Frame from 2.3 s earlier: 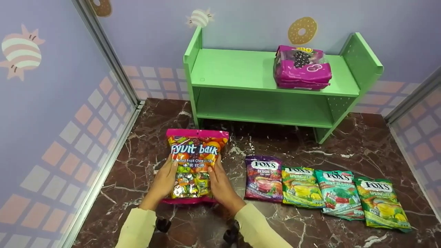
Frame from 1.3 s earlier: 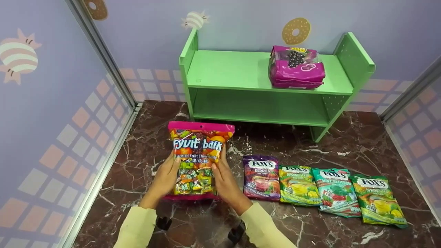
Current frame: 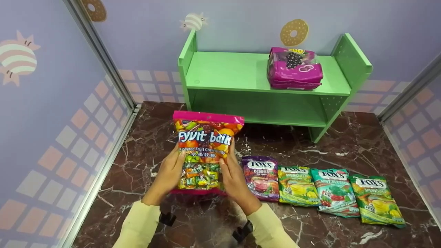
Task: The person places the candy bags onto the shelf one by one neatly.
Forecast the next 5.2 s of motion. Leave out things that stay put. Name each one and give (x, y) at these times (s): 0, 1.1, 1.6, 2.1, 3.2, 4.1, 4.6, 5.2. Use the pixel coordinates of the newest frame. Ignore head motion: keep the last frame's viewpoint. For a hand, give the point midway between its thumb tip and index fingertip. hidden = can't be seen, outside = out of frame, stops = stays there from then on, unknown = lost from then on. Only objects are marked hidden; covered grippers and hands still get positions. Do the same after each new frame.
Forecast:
large pink Fyvit baik fruit candy bag: (203, 153) (211, 142) (215, 138) (217, 133) (220, 124) (223, 115) (224, 110) (225, 102)
left hand: (183, 143) (190, 132) (192, 129) (194, 124) (196, 112) (199, 102) (199, 95) (199, 85)
right hand: (219, 147) (228, 138) (230, 134) (232, 130) (237, 118) (239, 107) (241, 102) (241, 93)

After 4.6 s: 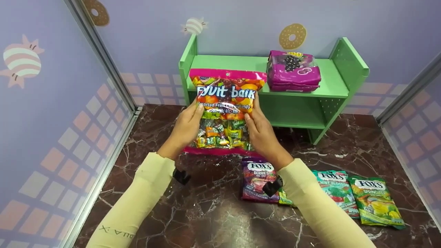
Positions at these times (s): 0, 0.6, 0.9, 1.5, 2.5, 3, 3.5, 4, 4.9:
large pink Fyvit baik fruit candy bag: (224, 112) (225, 104) (225, 100) (226, 91) (226, 79) (225, 74) (225, 68) (225, 72) (221, 76)
left hand: (200, 97) (200, 87) (200, 83) (202, 73) (203, 58) (201, 52) (202, 46) (205, 59) (233, 90)
right hand: (241, 104) (241, 95) (241, 91) (243, 81) (243, 67) (241, 64) (243, 54) (242, 59) (239, 60)

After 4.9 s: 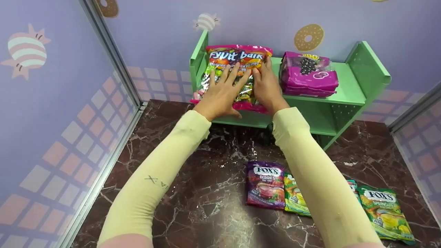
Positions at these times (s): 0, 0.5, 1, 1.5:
left hand: (245, 92) (244, 87) (243, 83) (240, 80)
right hand: (252, 60) (255, 63) (256, 62) (271, 55)

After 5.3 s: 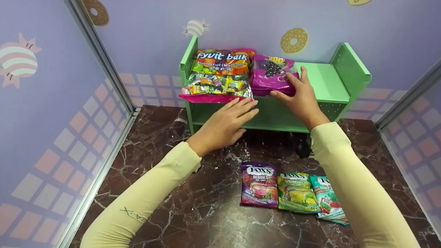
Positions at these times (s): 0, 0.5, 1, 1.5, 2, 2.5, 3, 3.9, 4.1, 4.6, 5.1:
left hand: (249, 118) (251, 120) (250, 124) (248, 128) (246, 134) (245, 141) (244, 147) (245, 157) (245, 158) (243, 162) (243, 167)
right hand: (276, 79) (286, 81) (292, 99) (289, 115) (287, 127) (289, 135) (287, 142) unknown

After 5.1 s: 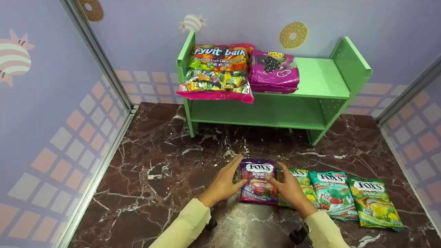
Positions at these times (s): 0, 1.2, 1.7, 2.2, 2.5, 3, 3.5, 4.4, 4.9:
purple Fox's Berries candy bag: (259, 181) (253, 181) (249, 182) (250, 185) (249, 185) (249, 184) (256, 178) (284, 160) (302, 152)
left hand: (242, 164) (235, 175) (233, 177) (233, 179) (234, 180) (235, 179) (239, 175) (243, 175) (244, 180)
right hand: (270, 165) (260, 169) (260, 171) (260, 175) (258, 175) (259, 175) (268, 169) (298, 155) (317, 147)

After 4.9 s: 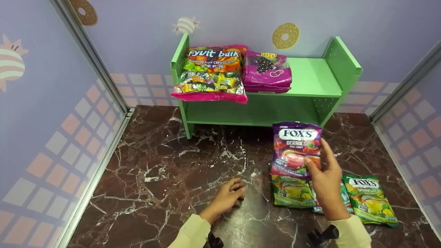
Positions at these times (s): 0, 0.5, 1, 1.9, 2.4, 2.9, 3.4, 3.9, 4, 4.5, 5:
purple Fox's Berries candy bag: (296, 150) (310, 134) (320, 112) (318, 89) (316, 83) (315, 81) (311, 78) (308, 76) stops
left hand: (241, 180) (240, 185) (242, 190) (249, 199) stops
right hand: (311, 145) (325, 130) (335, 107) (332, 79) (329, 71) (326, 68) (324, 66) (319, 67) (318, 67) (320, 67) (316, 69)

